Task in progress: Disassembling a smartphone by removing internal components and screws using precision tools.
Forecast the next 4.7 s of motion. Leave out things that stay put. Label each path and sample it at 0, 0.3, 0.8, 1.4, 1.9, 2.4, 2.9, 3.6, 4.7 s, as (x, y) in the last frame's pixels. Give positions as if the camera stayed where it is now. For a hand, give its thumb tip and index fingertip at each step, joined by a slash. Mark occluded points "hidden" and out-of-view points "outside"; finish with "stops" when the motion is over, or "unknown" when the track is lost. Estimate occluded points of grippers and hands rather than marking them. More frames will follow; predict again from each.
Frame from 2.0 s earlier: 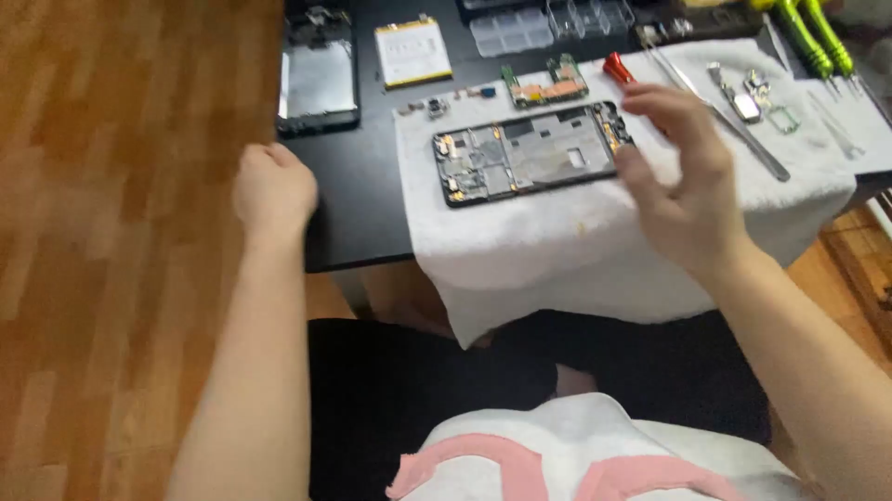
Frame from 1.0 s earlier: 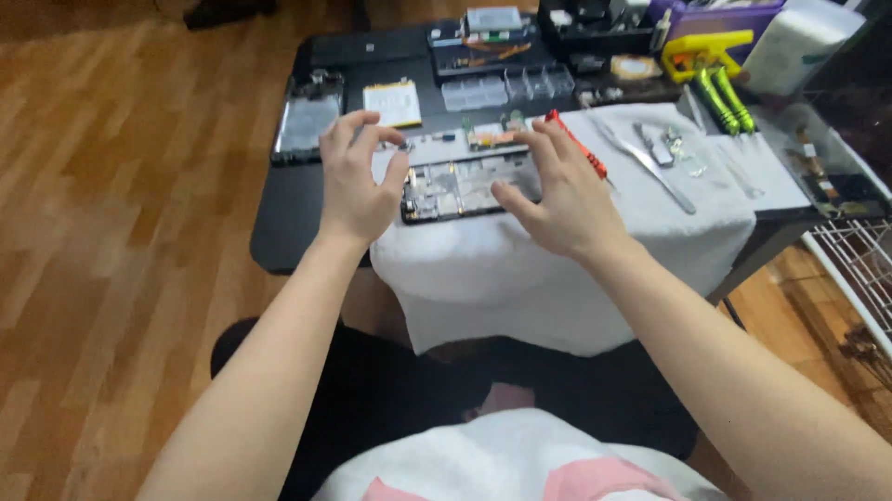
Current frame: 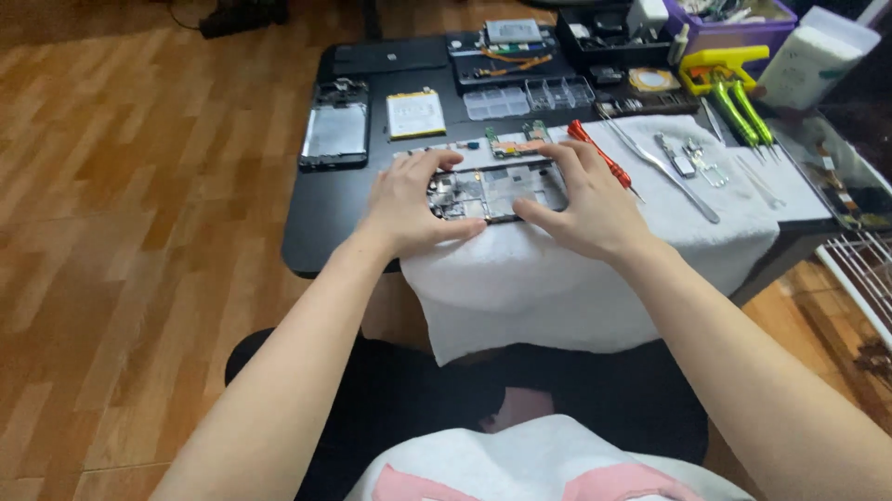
green motherboard with copper foil: (519, 142) (519, 142) (519, 142) (517, 141) (502, 134) (464, 179) (456, 195) stops
left hand: (481, 232)/(459, 162) (483, 229)/(459, 159) (480, 227)/(459, 160) (473, 222)/(462, 156) (464, 197)/(457, 152) (384, 168)/(406, 141) (397, 186)/(420, 162) (405, 183)/(423, 165) (451, 209)/(447, 170)
right hand: (502, 208)/(538, 149) (509, 201)/(538, 150) (511, 200)/(539, 151) (501, 147)/(558, 102) (496, 149)/(539, 92) (479, 209)/(460, 113) (477, 219)/(448, 128) (473, 216)/(454, 150) (474, 226)/(468, 163)

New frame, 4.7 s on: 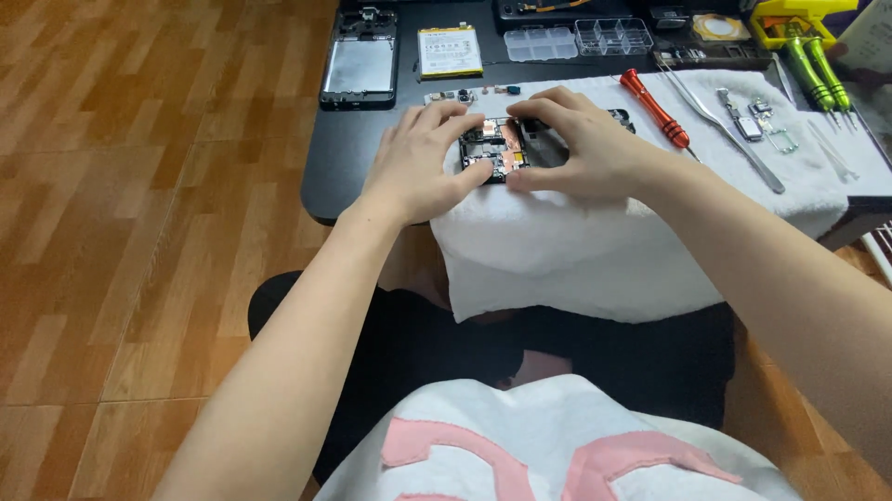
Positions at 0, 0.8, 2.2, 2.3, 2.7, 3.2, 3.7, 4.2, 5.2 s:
green motherboard with copper foil: (496, 149) (493, 152) (613, 62) (613, 66) (583, 89) stops
left hand: (486, 162)/(483, 118) (454, 145)/(468, 107) (484, 189)/(464, 98) (485, 192)/(468, 95) (470, 198)/(459, 82) (461, 193)/(446, 76) (457, 176)/(457, 94) (454, 141)/(461, 126) (476, 167)/(463, 118)
right hand: (511, 182)/(507, 111) (491, 139)/(488, 129) (620, 59)/(643, 20) (619, 69)/(645, 29) (613, 83)/(629, 50) (630, 154)/(624, 114) (638, 153)/(628, 110) (637, 154)/(624, 113) (574, 114)/(644, 109)

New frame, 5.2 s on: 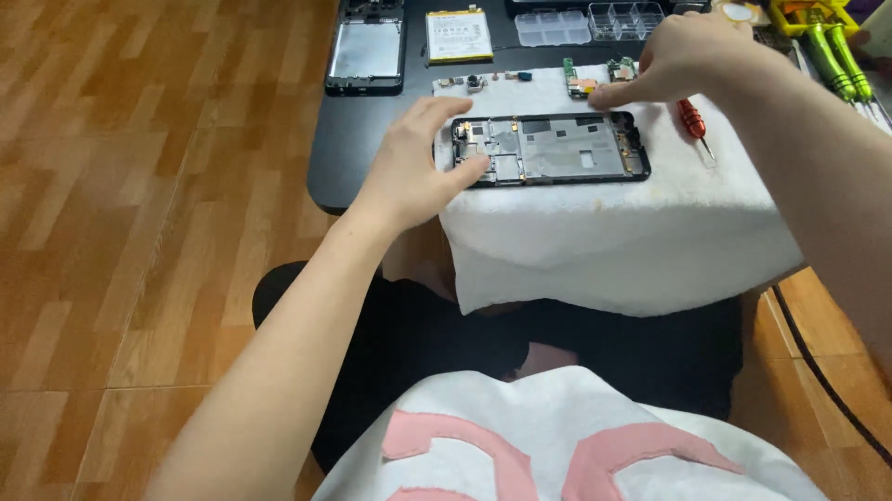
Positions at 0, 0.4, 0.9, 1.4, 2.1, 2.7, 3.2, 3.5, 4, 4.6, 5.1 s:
green motherboard with copper foil: (596, 81) (586, 71) (549, 110) (490, 150) stops
silver metal tweezers: (705, 85) (705, 85) (705, 85) (705, 85) (705, 85) (759, 73) hidden (628, 207) (583, 258) (586, 131) (582, 108)
left hand: (483, 156)/(471, 105) (463, 153)/(466, 94) (452, 153)/(455, 86) (420, 155)/(449, 84) (476, 170)/(481, 117) (488, 170)/(497, 126) (470, 196)/(483, 98) (469, 190)/(469, 85) (479, 195)/(474, 99) (460, 194)/(472, 93) (459, 191)/(473, 97)
right hand: (583, 102)/(655, 99) (603, 69)/(619, 54) (566, 78)/(549, 73) (489, 119)/(507, 117) (666, 90)/(683, 78) outside/(761, 31) (653, 70)/(672, 20) (596, 147)/(576, 145) (572, 210)/(543, 199) (545, 139)/(544, 137) (570, 105)/(579, 115)

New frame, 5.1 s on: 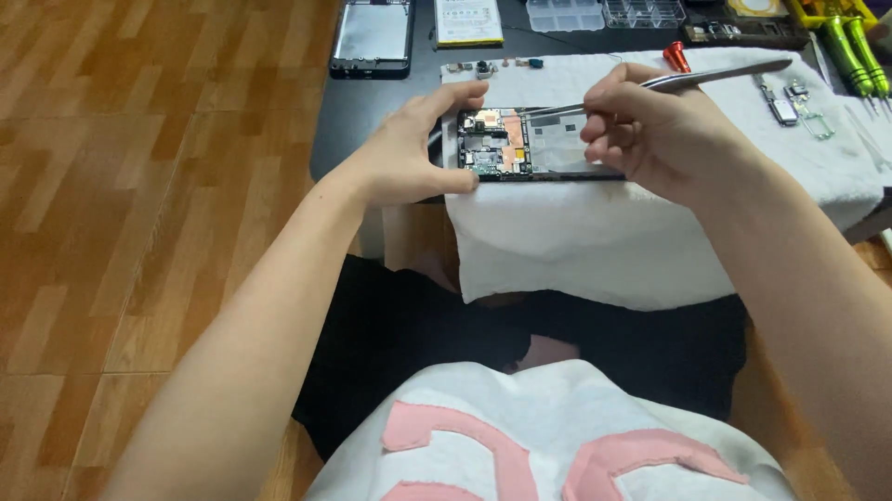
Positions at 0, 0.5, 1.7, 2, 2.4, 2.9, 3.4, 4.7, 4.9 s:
silver metal tweezers: (652, 86) (638, 109) (565, 163) (562, 160) stops
left hand: (468, 183)/(484, 85) (522, 137)/(513, 142) (444, 110)/(456, 112) (456, 143)/(464, 101) (458, 156)/(466, 105) stops
right hand: (585, 95)/(594, 106) (583, 119)/(587, 120) (591, 156)/(574, 154) (593, 161)/(566, 150) (590, 154)/(564, 153) (583, 158)/(554, 157) (587, 156)/(560, 157) stops

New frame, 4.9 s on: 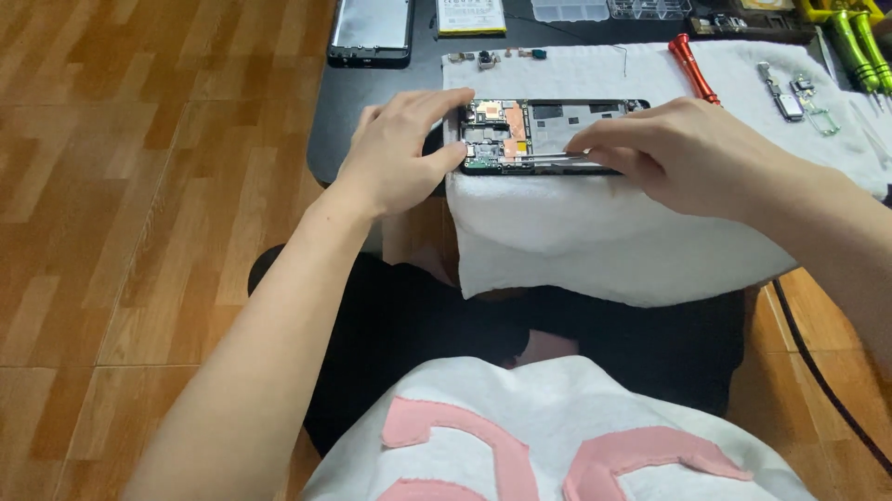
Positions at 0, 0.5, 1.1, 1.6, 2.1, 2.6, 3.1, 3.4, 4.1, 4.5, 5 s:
silver metal tweezers: (564, 156) (547, 150) (553, 149) (571, 106) (566, 111) (548, 101) (545, 101) (683, 53) (736, 80) (754, 112) (754, 112)
red precision screwdriver: (695, 74) (695, 74) (695, 74) (695, 74) (695, 74) (695, 74) (695, 74) (695, 74) (695, 74) (695, 74) outside
left hand: (458, 145)/(471, 97) (448, 148)/(470, 98) (443, 154)/(472, 94) (485, 166)/(464, 85) (485, 137)/(473, 95) (485, 155)/(458, 76) (485, 159)/(464, 80) (499, 169)/(500, 119) (502, 177)/(516, 115) (505, 187)/(514, 123) (519, 89)/(522, 41)
right hand: (598, 153)/(571, 153) (571, 143)/(549, 147) (576, 151)/(559, 150) (604, 100)/(586, 106) (594, 106)/(581, 111) (566, 94)/(554, 99) (565, 97)/(549, 99) (699, 57)/(684, 45) (737, 95)/(740, 76) (724, 77)/(718, 85) (718, 53)/(717, 74)

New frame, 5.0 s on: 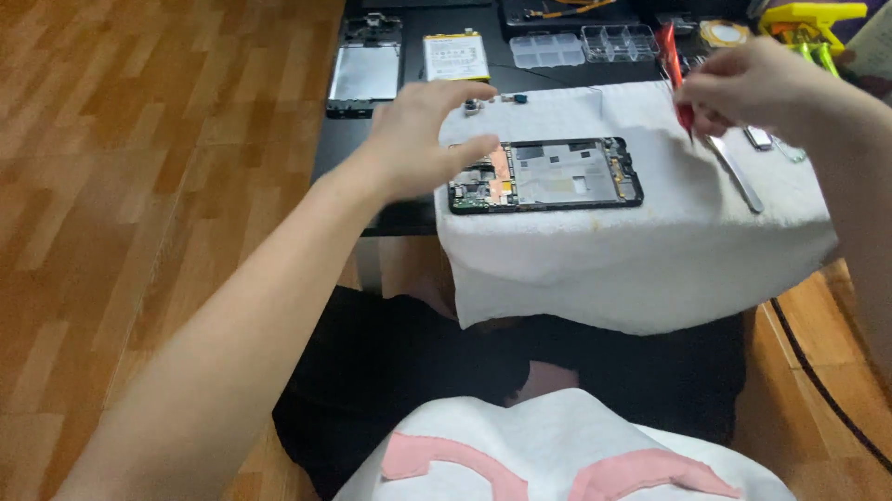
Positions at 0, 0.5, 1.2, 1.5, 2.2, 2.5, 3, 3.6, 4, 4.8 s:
black phone mid-frame: (544, 175) (544, 175) (544, 175) (544, 175) (544, 175) (544, 175) (544, 175) (544, 175) (529, 185) (529, 186)
red precision screwdriver: (677, 78) outside outside outside outside outside outside (545, 112) (522, 126) (497, 130)
left hand: (493, 137)/(494, 94) (587, 54)/(592, 53) (626, 55)/(620, 42) (624, 61)/(617, 47) (619, 66)/(620, 48) (620, 64)/(622, 45) (563, 57)/(571, 25) (467, 220)/(466, 124) (479, 211)/(462, 127) (483, 212)/(467, 139)
right hand: (678, 91)/(680, 109) (752, 10)/(754, 17) outside outside outside outside outside (543, 82)/(534, 90) (522, 110)/(522, 111) (498, 106)/(502, 119)

